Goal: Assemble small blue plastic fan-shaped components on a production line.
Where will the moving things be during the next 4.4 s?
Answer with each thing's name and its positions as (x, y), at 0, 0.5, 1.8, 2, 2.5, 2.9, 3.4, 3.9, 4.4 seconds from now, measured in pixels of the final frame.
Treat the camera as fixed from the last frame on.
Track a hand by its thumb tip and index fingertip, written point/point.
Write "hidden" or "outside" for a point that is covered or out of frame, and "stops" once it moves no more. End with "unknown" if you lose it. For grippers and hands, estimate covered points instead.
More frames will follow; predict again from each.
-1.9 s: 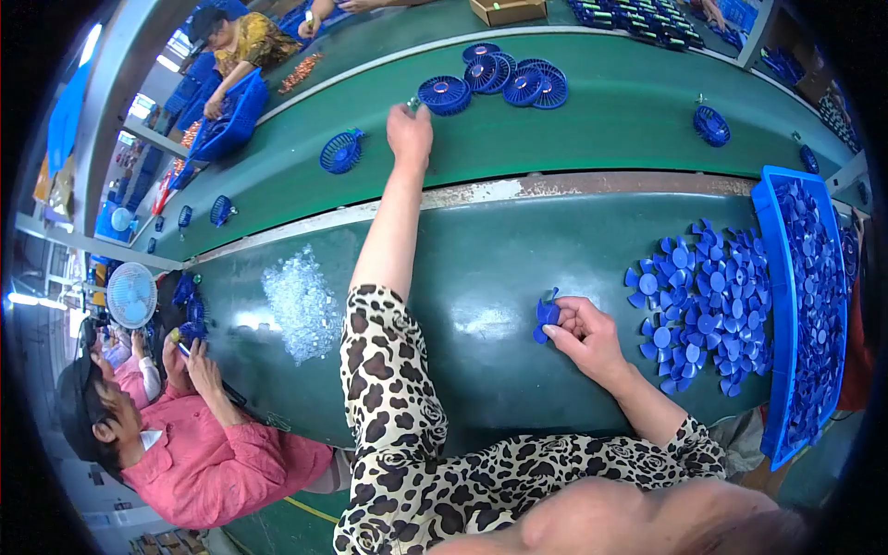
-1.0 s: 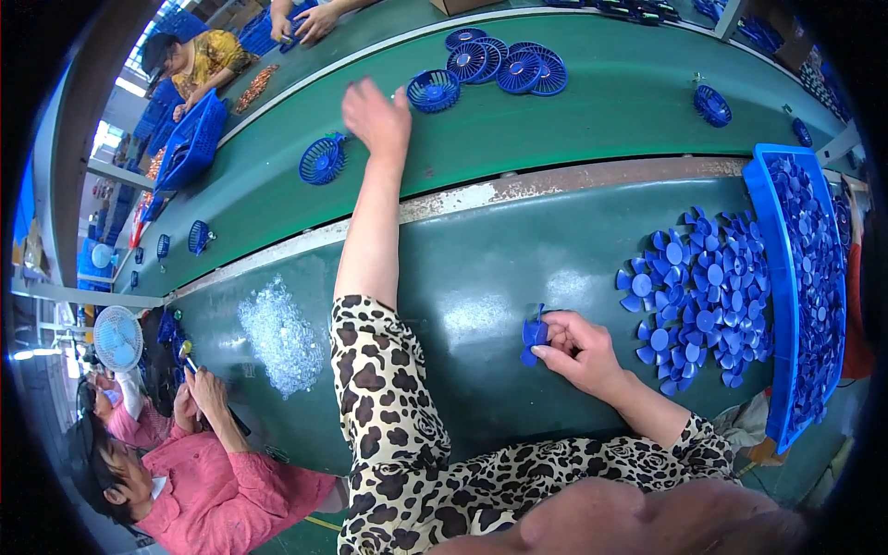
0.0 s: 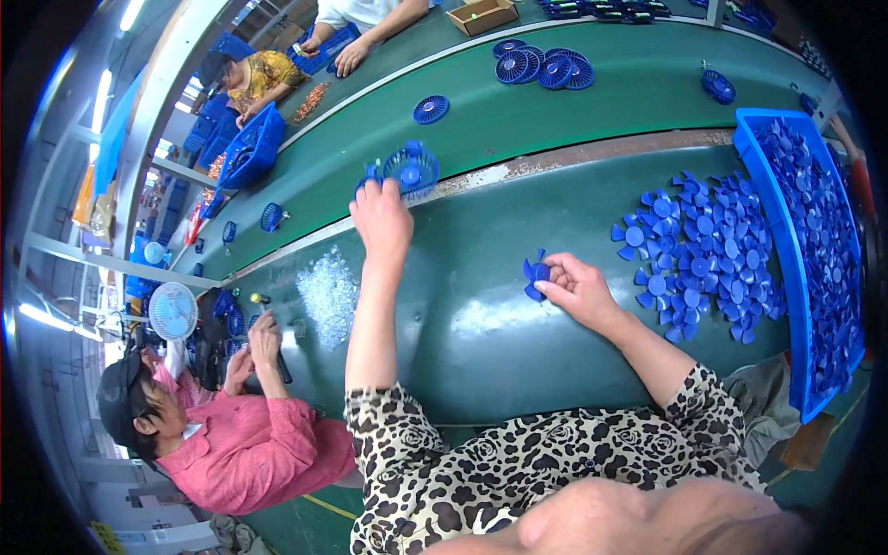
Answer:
blue fan housing with circuit board: (412, 171) (426, 330) stops
blue fan housing with circuit board: (372, 186) (464, 248) (475, 323) (471, 322) (483, 323) (479, 313) (496, 307) (567, 166) (567, 166)
blue fan blade: (537, 275) (562, 303) (435, 362) (436, 356) (465, 342) (463, 322) (490, 308) (567, 164) (567, 164)
blue fan blade: hidden hidden hidden hidden hidden (626, 234) (626, 234) (626, 234) (601, 239)
left hand: (391, 196)/(394, 190) (453, 229)/(468, 215) (502, 267)/(511, 264) (509, 274)/(509, 259) (520, 280)/(515, 265) (519, 284)/(513, 269) (517, 290)/(507, 276) (498, 300)/(493, 274) (434, 292)/(426, 281)
right hand: (541, 288)/(546, 267) (534, 276)/(540, 256) (518, 292)/(513, 271) (526, 289)/(520, 264) (524, 300)/(522, 278) (529, 301)/(525, 277) (527, 302)/(544, 281) (622, 216)/(614, 196) (602, 242)/(605, 220)

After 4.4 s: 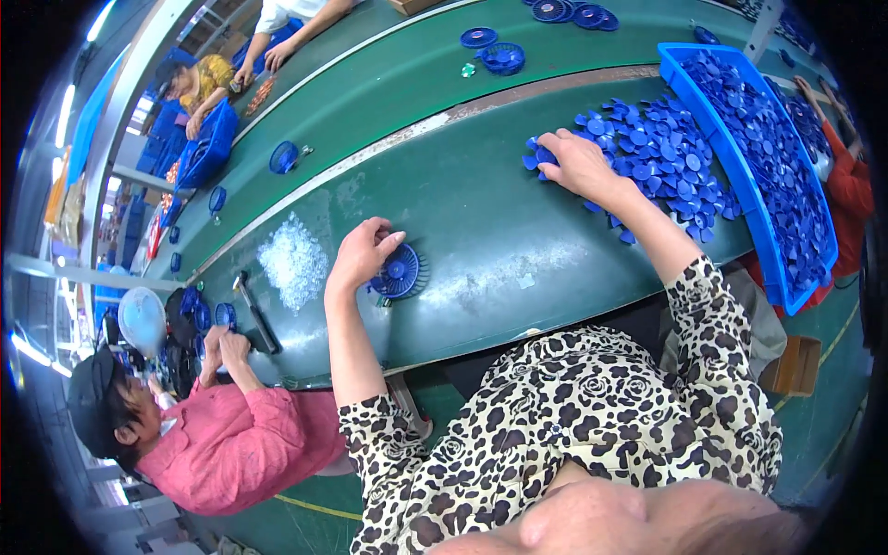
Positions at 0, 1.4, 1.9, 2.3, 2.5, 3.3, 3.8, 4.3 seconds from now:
blue fan housing with circuit board: (394, 271) (452, 207) (444, 77) (509, 46) stops
blue fan blade: (542, 157) (446, 203) (445, 77) (509, 46) stops
blue fan housing with circuit board: (284, 157) (284, 157) (284, 157) (284, 157) (284, 157) (353, 112) (467, 207) (479, 208)
blue fan blade: hidden hidden hidden (589, 129) (553, 127) (499, 228) (528, 182) (481, 210)
left hand: (395, 236)/(386, 230) (483, 206)/(474, 194) (450, 197)/(443, 189) (456, 201)/(450, 192) (453, 202)/(447, 193) (363, 127)/(359, 125) (444, 202)/(438, 184) (460, 192)/(469, 198)
right hand: (547, 170)/(546, 150) (495, 215)/(500, 194) (522, 112)/(527, 102) (590, 132)/(591, 116) (554, 140)/(551, 123) (509, 239)/(499, 221) (539, 193)/(529, 175) (506, 224)/(501, 198)

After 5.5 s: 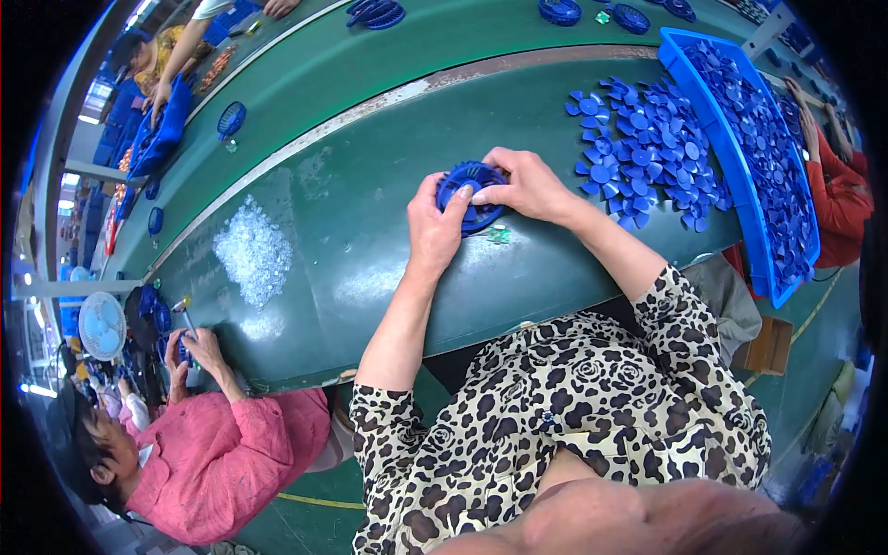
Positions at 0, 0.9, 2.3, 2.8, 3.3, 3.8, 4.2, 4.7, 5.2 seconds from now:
blue fan housing with circuit board: (470, 196) (463, 182) (464, 189) (465, 192) (459, 188) (456, 184) (440, 188) (407, 158) (447, 176)
blue fan blade: (469, 193) (452, 180) (461, 187) (464, 188) (460, 190) (446, 187) (472, 188) (503, 190) (437, 170)
left hand: (467, 188)/(458, 180) (462, 183)/(463, 174) (460, 182)/(453, 173) (458, 185)/(454, 178) (445, 173)/(450, 176) (447, 172)/(460, 170) (465, 186)/(456, 154) (432, 187)/(456, 163) (434, 189)/(473, 184)
right hand: (478, 199)/(486, 177) (474, 198)/(473, 176) (472, 190)/(473, 174) (470, 194)/(471, 179) (469, 185)/(481, 165) (467, 194)/(476, 178) (471, 209)/(466, 178) (540, 225)/(548, 181) (492, 224)/(480, 191)

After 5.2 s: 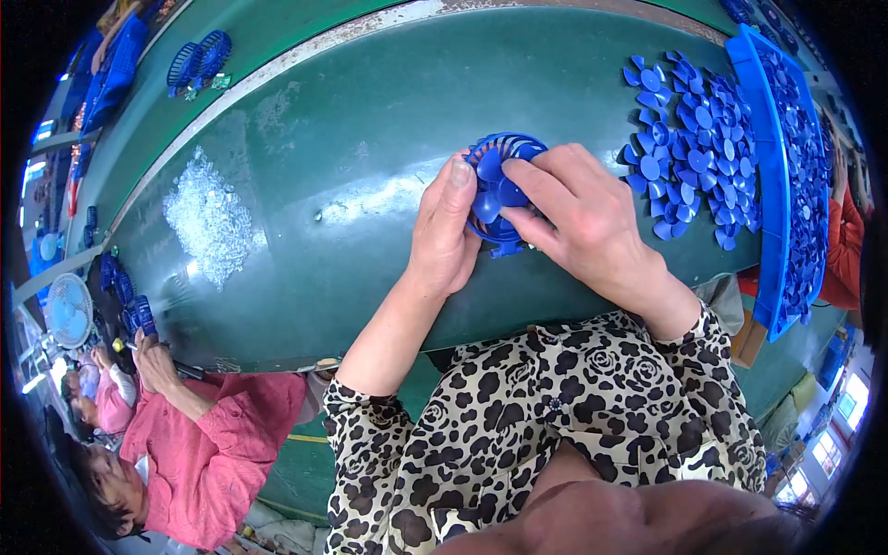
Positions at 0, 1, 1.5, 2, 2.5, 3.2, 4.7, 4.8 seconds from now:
blue fan housing with circuit board: (505, 189) (512, 190) outside stops
blue fan blade: (497, 186) (511, 187) outside stops
blue fan housing with circuit board: outside outside outside outside (505, 113) (524, 184) outside outside
blue fan blade: hidden hidden hidden (677, 77) (662, 91) (530, 212) outside outside
blue fan housing with circuit board: (212, 54) (212, 54) (212, 54) (212, 54) (212, 54) (212, 54) outside (362, 14)
blue fan housing with circuit board: (185, 65) (185, 65) (185, 65) (185, 65) (185, 65) (185, 65) outside outside
left hand: (450, 159)/(502, 151) (464, 156)/(443, 124) (423, 11)/outside outside (438, 106)/(409, 76) (463, 117)/(491, 129) outside outside
right hand: (521, 213)/(517, 172) (504, 164)/(519, 150) (589, 77)/(584, 66) (659, 108)/(661, 82) (595, 94)/(604, 61) (515, 179)/(515, 144) (671, 136)/(676, 115) (651, 166)/(656, 142)

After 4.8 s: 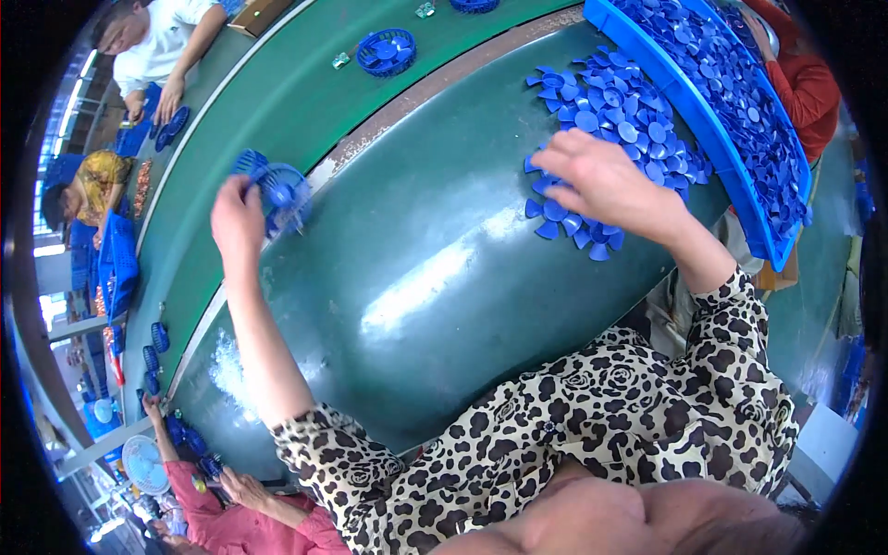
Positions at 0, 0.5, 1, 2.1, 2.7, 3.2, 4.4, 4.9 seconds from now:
blue fan housing with circuit board: (283, 194) (400, 305) (410, 286) (411, 327) (389, 87) stops
blue fan housing with circuit board: (251, 171) (304, 235) (304, 235) (304, 235) (301, 239) (401, 253) (417, 262) (424, 265)
blue fan blade: (555, 211) (549, 201) (517, 224) (413, 310) (389, 86) stops
blue fan blade: (547, 168) (547, 168) (547, 168) (547, 168) (511, 178) (486, 190) (412, 286) (417, 275)
left hand: (251, 187)/(247, 180) (376, 260)/(381, 254) (373, 241)/(389, 235) (426, 259)/(407, 249) (279, 247)/(276, 252) (380, 245)/(390, 239) (388, 247)/(413, 236) (420, 249)/(414, 235)
right hand: (558, 191)/(549, 168) (546, 209)/(543, 187) (523, 224)/(516, 202) (440, 261)/(445, 238) (524, 181)/(504, 157) (487, 211)/(487, 167) (437, 269)/(421, 247) (439, 253)/(429, 223)

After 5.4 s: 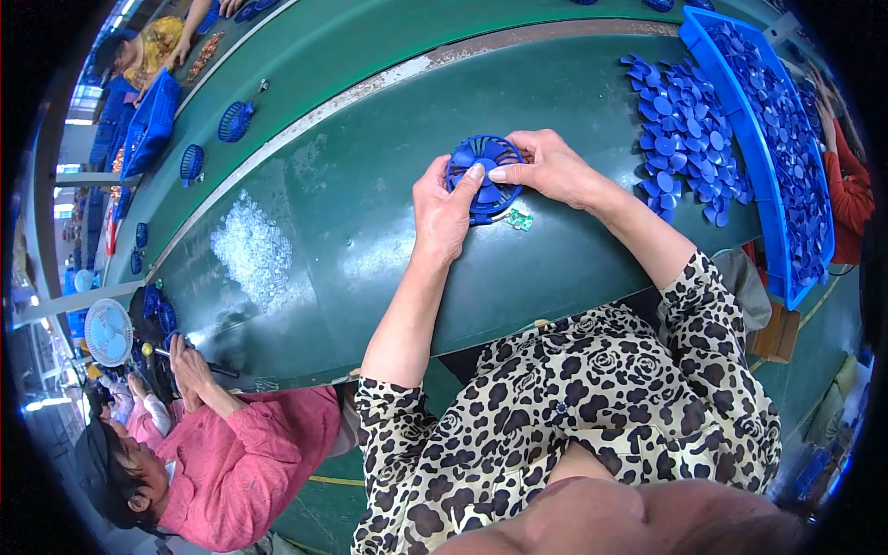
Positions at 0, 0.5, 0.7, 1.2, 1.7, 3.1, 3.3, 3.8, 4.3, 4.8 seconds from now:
blue fan housing with circuit board: (484, 175) (482, 172) (485, 173) (478, 163) outside stops
blue fan blade: (484, 171) (482, 169) (485, 170) (477, 160) outside stops
blue fan housing with circuit board: (235, 121) (235, 121) (235, 121) (235, 121) (235, 121) (310, 62) (314, 74) (432, 174) (482, 195) (438, 228)
blue fan housing with circuit board: (191, 162) (191, 162) (191, 162) (191, 162) (191, 162) (267, 91) (282, 81) (324, 153) stops
left hand: (482, 166)/(476, 157) (481, 166)/(473, 155) (483, 169)/(471, 155) (448, 153)/(437, 143) (446, 150)/(440, 142) (293, 76)/(287, 71) (283, 86)/(286, 77) (372, 154)/(367, 146) (448, 156)/(455, 151) (465, 156)/(473, 145)
right hand: (493, 177)/(493, 164) (492, 176)/(490, 161) (493, 176)/(493, 164) (483, 151)/(501, 152) (654, 163)/(657, 136) (551, 164)/(549, 117) (545, 163)/(545, 115) (570, 138)/(573, 119) (568, 123)/(577, 108) (549, 131)/(549, 101)

